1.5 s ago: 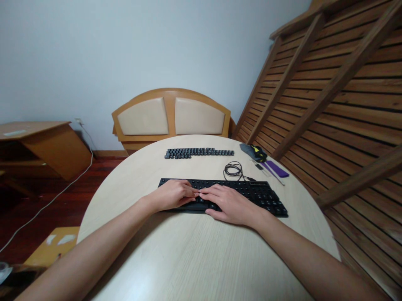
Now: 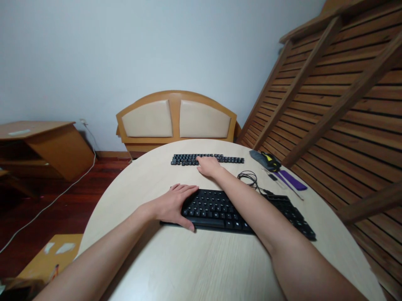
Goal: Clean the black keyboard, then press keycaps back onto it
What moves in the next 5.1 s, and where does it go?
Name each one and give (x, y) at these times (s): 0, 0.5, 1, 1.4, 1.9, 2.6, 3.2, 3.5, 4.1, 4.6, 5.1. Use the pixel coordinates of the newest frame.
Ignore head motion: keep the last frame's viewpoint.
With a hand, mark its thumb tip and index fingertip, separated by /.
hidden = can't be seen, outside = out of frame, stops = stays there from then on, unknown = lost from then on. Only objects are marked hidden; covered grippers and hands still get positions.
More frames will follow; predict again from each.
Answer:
black keycap: (199, 167) (199, 169) (208, 204) (210, 205) (209, 208) (208, 208) (209, 211) (210, 212) stops
black keycap: (193, 163) (193, 163) (193, 163) (193, 163) (193, 163) (193, 163) (193, 163) (193, 163) (193, 163) (195, 166) (202, 190)
left hand: (194, 233)/(202, 188) (198, 223)/(202, 189) (198, 223)/(202, 194) (199, 224)/(203, 195) (198, 223)/(203, 195) (198, 223)/(203, 196) (198, 223)/(203, 196) (199, 221)/(203, 195) (198, 214)/(200, 189) (198, 214)/(201, 189) (197, 210)/(200, 190)
right hand: (198, 167)/(198, 161) (200, 171)/(201, 170) (208, 204)/(207, 203) (211, 207)/(208, 204) (211, 208)/(207, 204) (211, 208)/(205, 207) (212, 209)/(210, 211) (213, 209)/(210, 210) (200, 173)/(199, 167) (196, 168)/(196, 165) (203, 192)/(202, 190)

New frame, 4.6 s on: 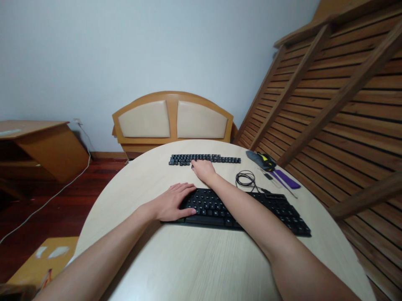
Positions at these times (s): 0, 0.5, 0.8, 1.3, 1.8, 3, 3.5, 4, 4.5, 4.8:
black keycap: (192, 166) (200, 191) (204, 203) (203, 206) (203, 207) (202, 210) hidden hidden hidden hidden
black keycap: (188, 164) (188, 164) (188, 164) (188, 164) (188, 164) (188, 164) (185, 166) (183, 167) stops
right hand: (193, 168)/(194, 165) (200, 191)/(199, 189) (203, 203)/(201, 201) (202, 206)/(202, 204) (202, 207)/(201, 204) (203, 208)/(201, 210) stops

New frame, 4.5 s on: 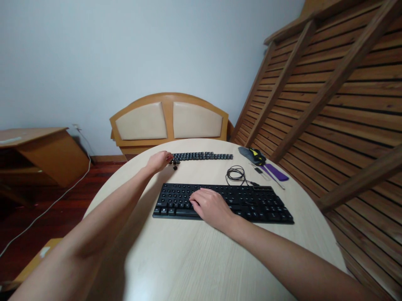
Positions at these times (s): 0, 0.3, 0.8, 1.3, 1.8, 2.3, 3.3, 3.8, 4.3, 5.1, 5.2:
black keycap: (175, 167) (175, 168) (184, 187) (184, 197) (184, 198) (186, 200) (187, 206) stops
black keycap: (177, 163) (177, 163) (177, 163) (177, 163) (177, 163) (177, 163) (177, 163) (178, 162) (180, 169) (179, 198) (179, 197)
left hand: (172, 159)/(174, 160) (174, 170)/(176, 168) (184, 191)/(186, 188) (183, 200)/(186, 198) (183, 200)/(185, 199) (184, 200)/(187, 201) (183, 183)/(184, 186) (176, 164)/(180, 160) (179, 169)/(182, 169) (179, 199)/(181, 198) (179, 200)/(181, 198)

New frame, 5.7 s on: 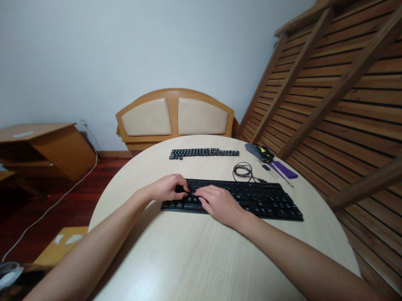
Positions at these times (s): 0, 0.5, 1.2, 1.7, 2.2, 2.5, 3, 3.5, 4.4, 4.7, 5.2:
black keycap: (181, 158) (181, 158) (181, 158) (181, 158) (181, 158) (181, 158) (183, 164) (186, 170) (182, 191) stops
left hand: (185, 195)/(188, 195) (185, 195)/(189, 195) (191, 193)/(190, 195) (192, 194)/(187, 195) (191, 193)/(188, 194) (183, 167)/(184, 165) (181, 160)/(184, 159) (184, 170)/(186, 168) (181, 194)/(183, 193) stops
right hand: (200, 199)/(195, 196) (200, 199)/(194, 196) (200, 199)/(194, 196) (194, 209)/(188, 194) stops

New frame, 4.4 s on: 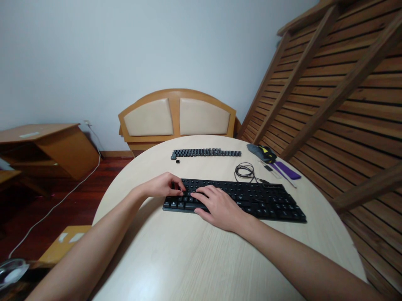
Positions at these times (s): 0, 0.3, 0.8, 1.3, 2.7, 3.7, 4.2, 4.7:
black keycap: (178, 161) (178, 161) (178, 161) (178, 161) (178, 161) (178, 162) (174, 175) (178, 173)
left hand: (183, 194)/(184, 193) (182, 194)/(184, 193) (182, 195)/(184, 195) (185, 195)/(186, 196) (185, 197)/(184, 196) (175, 165)/(180, 163) (171, 175)/(174, 175) (177, 174)/(180, 173)

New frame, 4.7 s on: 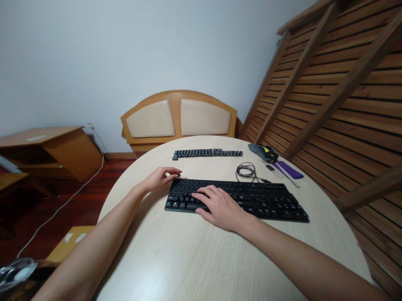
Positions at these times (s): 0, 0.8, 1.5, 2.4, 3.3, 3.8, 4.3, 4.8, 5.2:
black keycap: (179, 174) (200, 193) (182, 184) (182, 190) (182, 190) (182, 190) (182, 192) stops
left hand: (178, 175)/(182, 173) (199, 195)/(202, 187) (182, 186)/(184, 186) (180, 193)/(182, 191) (180, 192)/(181, 191) (182, 190)/(182, 193) stops
right hand: (197, 210)/(192, 196) (200, 197)/(198, 192) (196, 209)/(195, 196) stops

